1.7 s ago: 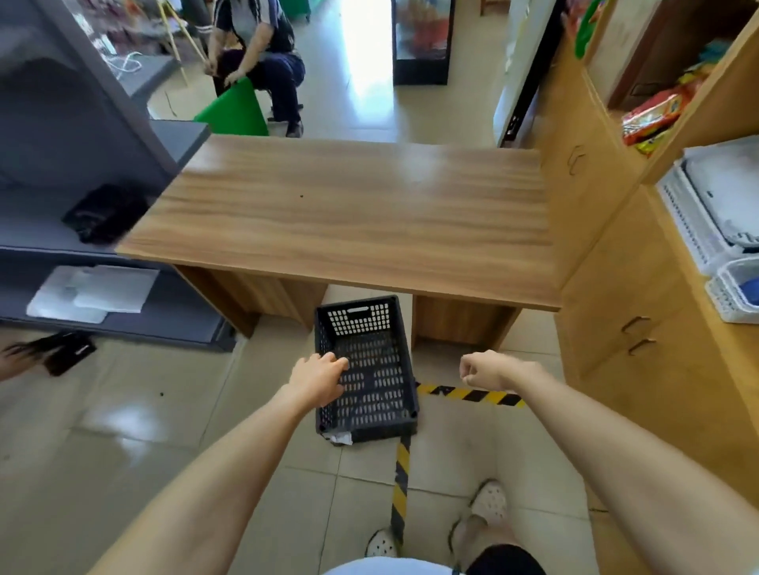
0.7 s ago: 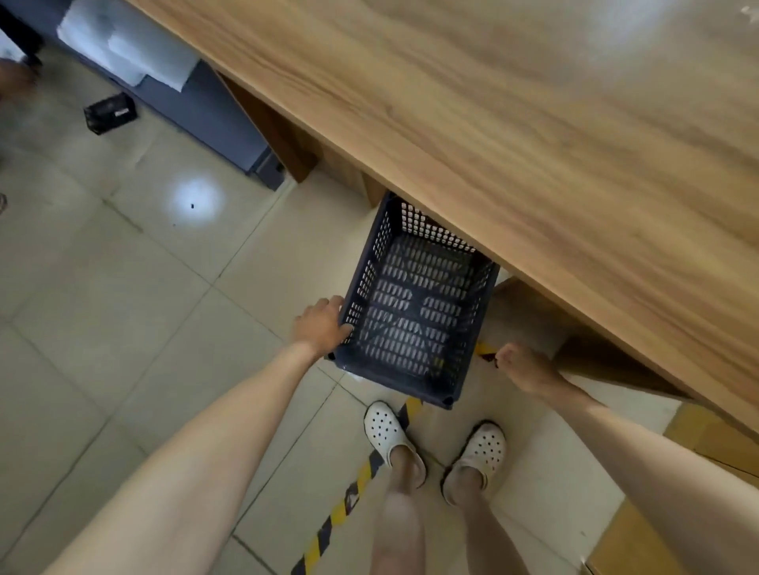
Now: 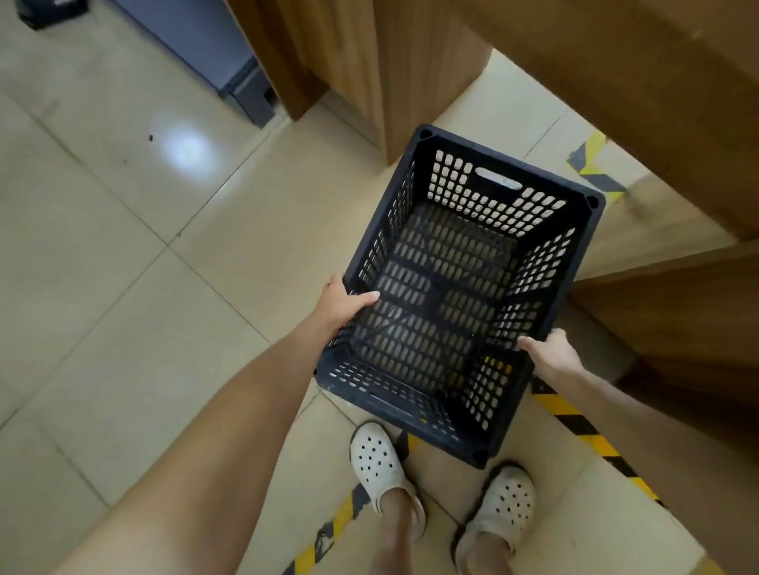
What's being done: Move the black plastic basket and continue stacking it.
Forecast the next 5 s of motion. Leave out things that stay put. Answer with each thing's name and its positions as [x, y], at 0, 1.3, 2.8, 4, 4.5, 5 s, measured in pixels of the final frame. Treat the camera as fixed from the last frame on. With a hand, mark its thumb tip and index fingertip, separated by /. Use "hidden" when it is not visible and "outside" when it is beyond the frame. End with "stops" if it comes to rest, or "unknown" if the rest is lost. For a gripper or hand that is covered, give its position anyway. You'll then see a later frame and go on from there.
black plastic basket with torn white label: [453, 296] outside hidden hidden hidden hidden

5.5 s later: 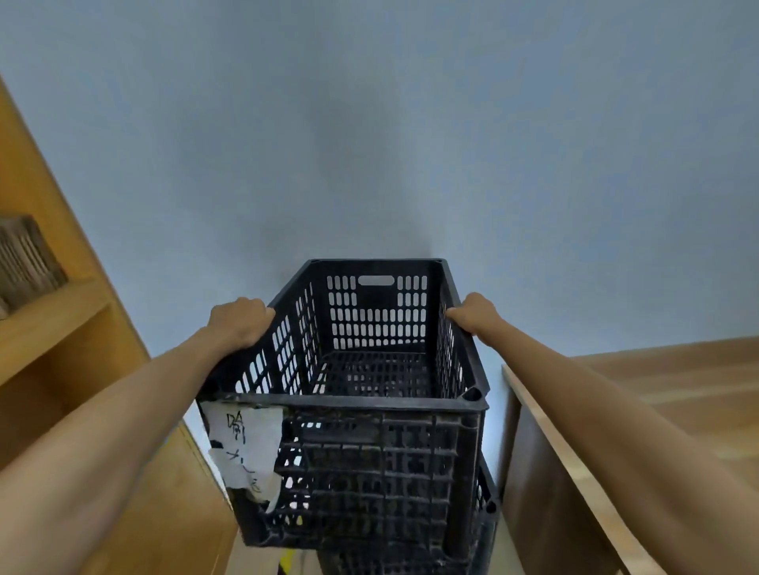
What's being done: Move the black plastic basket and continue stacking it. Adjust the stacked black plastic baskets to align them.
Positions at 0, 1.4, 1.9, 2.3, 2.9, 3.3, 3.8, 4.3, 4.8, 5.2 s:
black plastic basket with torn white label: [353, 403] [397, 394] [396, 390] [396, 390] [394, 381] [389, 381] [393, 375] [397, 378] [413, 386] [425, 396]
stack of black plastic baskets: [439, 562] [439, 562] [439, 562] [439, 562] [439, 562] [475, 500] [473, 503] [472, 518] [476, 538] [481, 572]
left hand: [268, 305]/[255, 321] [318, 351]/[293, 332] [408, 347]/[398, 332] [495, 310]/[459, 297] [498, 325]/[474, 328] [499, 327]/[475, 328] [494, 332]/[473, 335] [495, 338]/[478, 342] [503, 369]/[491, 364] [514, 399]/[499, 388]
right hand: [450, 313]/[462, 315] [465, 317]/[481, 303] [485, 319]/[487, 305] [513, 311]/[499, 291] [492, 320]/[449, 301] [466, 312]/[457, 298] [475, 310]/[460, 297] [473, 316]/[464, 299] [496, 333]/[483, 311] [514, 358]/[506, 326]

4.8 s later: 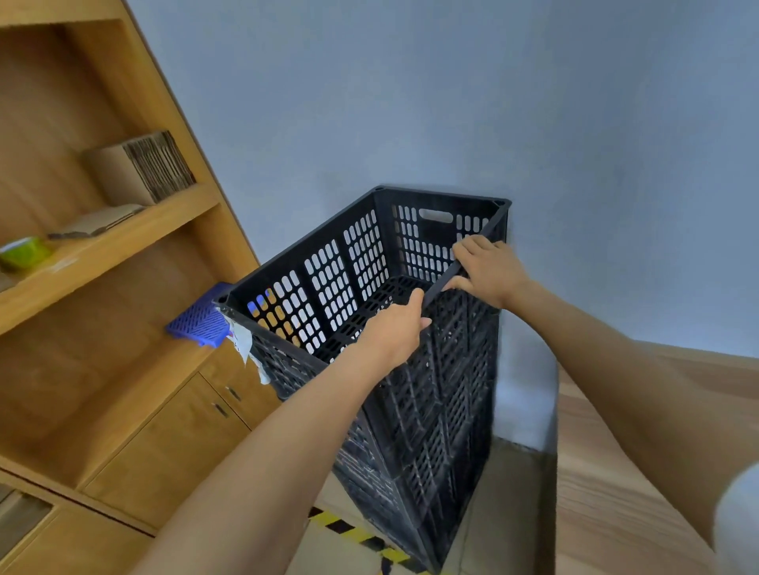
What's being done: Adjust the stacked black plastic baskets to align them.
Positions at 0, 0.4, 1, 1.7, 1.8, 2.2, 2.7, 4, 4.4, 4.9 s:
black plastic basket with torn white label: [370, 314] [366, 324] [368, 358] [383, 357] [388, 353] [381, 348] [354, 334] [331, 300] [344, 297] [344, 297]
stack of black plastic baskets: [425, 462] [391, 505] outside outside [403, 573] [415, 557] [362, 518] [292, 444] [310, 442] [303, 436]
left hand: [424, 318]/[417, 310] [407, 347]/[402, 334] [343, 390]/[350, 356] [331, 349]/[313, 408] [329, 354]/[313, 406] [307, 353]/[300, 391] [268, 329]/[254, 364] [243, 278]/[235, 306] [263, 281]/[251, 311] [274, 279]/[257, 313]
right hand: [444, 281]/[460, 256] [431, 310]/[462, 277] [382, 361]/[436, 321] [401, 326]/[447, 345] [418, 317]/[460, 340] [413, 323]/[451, 345] [350, 343]/[399, 340] [301, 307]/[342, 304] [324, 301]/[363, 298] [332, 300]/[368, 296]

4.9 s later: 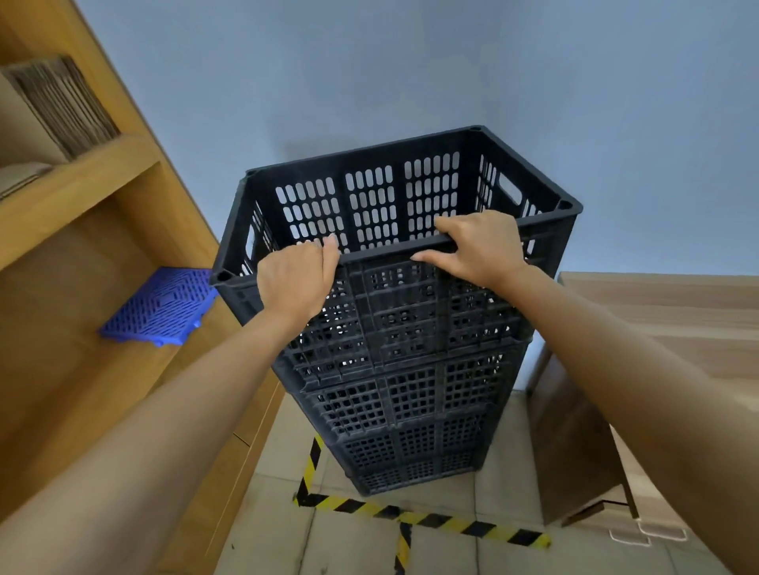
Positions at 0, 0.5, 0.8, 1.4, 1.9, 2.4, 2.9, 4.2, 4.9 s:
black plastic basket with torn white label: [394, 255] [361, 251] [344, 240] [340, 225] [357, 219] [356, 228] [341, 231] [355, 222] [355, 225]
stack of black plastic baskets: [410, 421] [354, 407] [328, 386] [313, 361] [344, 358] [342, 369] [315, 375] [318, 364] [322, 376]
left hand: [329, 236]/[311, 283] [307, 224]/[283, 268] [291, 210]/[268, 250] [283, 194]/[269, 234] [300, 190]/[284, 232] [302, 198]/[280, 239] [306, 207]/[277, 240] [318, 194]/[291, 227] [320, 191]/[294, 224]
right hand: [412, 254]/[454, 245] [379, 253]/[422, 249] [355, 243]/[403, 242] [346, 227]/[392, 227] [364, 220]/[401, 215] [364, 230]/[402, 223] [364, 232]/[404, 225] [404, 241]/[412, 213] [407, 247]/[419, 203]

